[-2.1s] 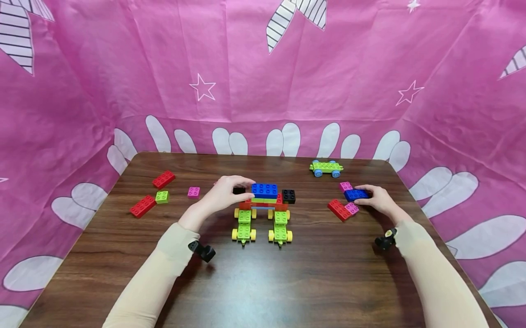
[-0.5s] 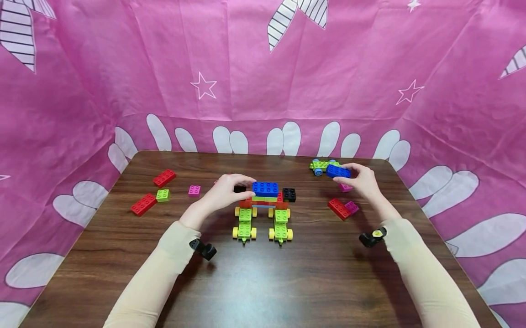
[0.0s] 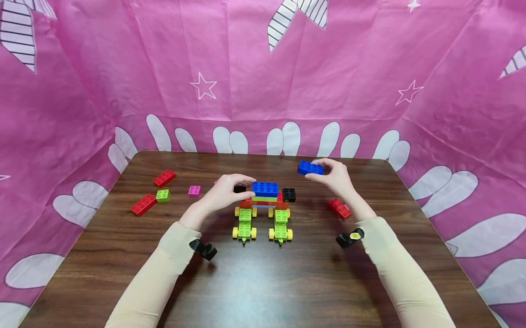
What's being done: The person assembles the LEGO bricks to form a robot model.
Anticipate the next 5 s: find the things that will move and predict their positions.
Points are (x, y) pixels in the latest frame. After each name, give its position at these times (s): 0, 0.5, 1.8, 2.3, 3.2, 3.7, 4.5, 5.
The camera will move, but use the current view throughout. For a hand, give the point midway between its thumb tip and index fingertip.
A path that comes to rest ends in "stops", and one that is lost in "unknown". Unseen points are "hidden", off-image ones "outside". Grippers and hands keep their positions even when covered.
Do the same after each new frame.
blue 2x4 brick: (311, 169) (286, 172) (268, 182) stops
right hand: (315, 169) (289, 173) (270, 184) (275, 184) stops

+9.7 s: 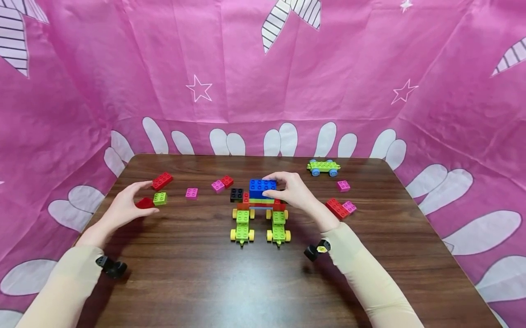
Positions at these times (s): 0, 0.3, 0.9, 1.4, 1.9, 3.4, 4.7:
red 2x4 brick: (143, 205) (143, 205) (140, 208) (140, 208) (141, 199) (237, 175) (249, 182)
left hand: (155, 198) (148, 202) (144, 209) (142, 210) (144, 200) (245, 177) (256, 183)

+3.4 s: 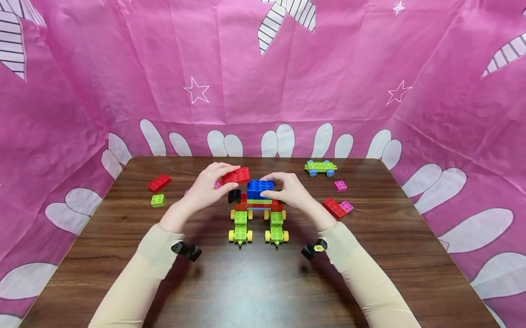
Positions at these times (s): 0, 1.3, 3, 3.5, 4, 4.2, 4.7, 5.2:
red 2x4 brick: (235, 176) (247, 183) stops
left hand: (243, 177) (254, 183) (261, 183) stops
right hand: (265, 189) (265, 188) (266, 188) (265, 188) (267, 186) (277, 183) (314, 182) (334, 196)

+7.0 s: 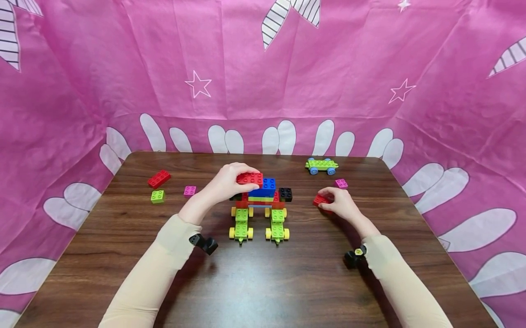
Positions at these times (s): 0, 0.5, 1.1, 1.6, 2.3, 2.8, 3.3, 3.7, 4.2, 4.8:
red 2x4 brick: (323, 202) (321, 201) (320, 197) (312, 183) (289, 171) (278, 176) stops
right hand: (326, 200) (324, 202) (323, 198) (313, 184) (288, 172) (275, 177) stops

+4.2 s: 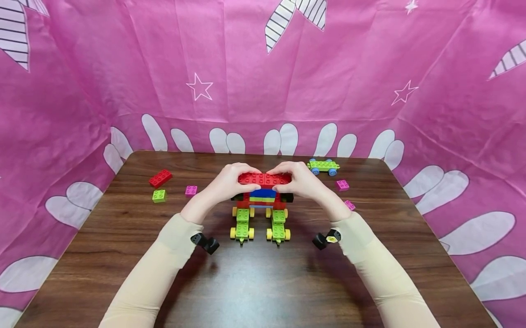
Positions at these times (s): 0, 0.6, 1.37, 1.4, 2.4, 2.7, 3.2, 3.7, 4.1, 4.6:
red 2x4 brick: (160, 179) (160, 179) (160, 179) (160, 179) (160, 179) (160, 179) (163, 174) (163, 176) (166, 173) (186, 159)
left hand: (265, 181) (265, 182) (247, 172) (244, 171) (176, 168) (171, 170) (167, 173) (164, 176) (167, 172) (189, 159)

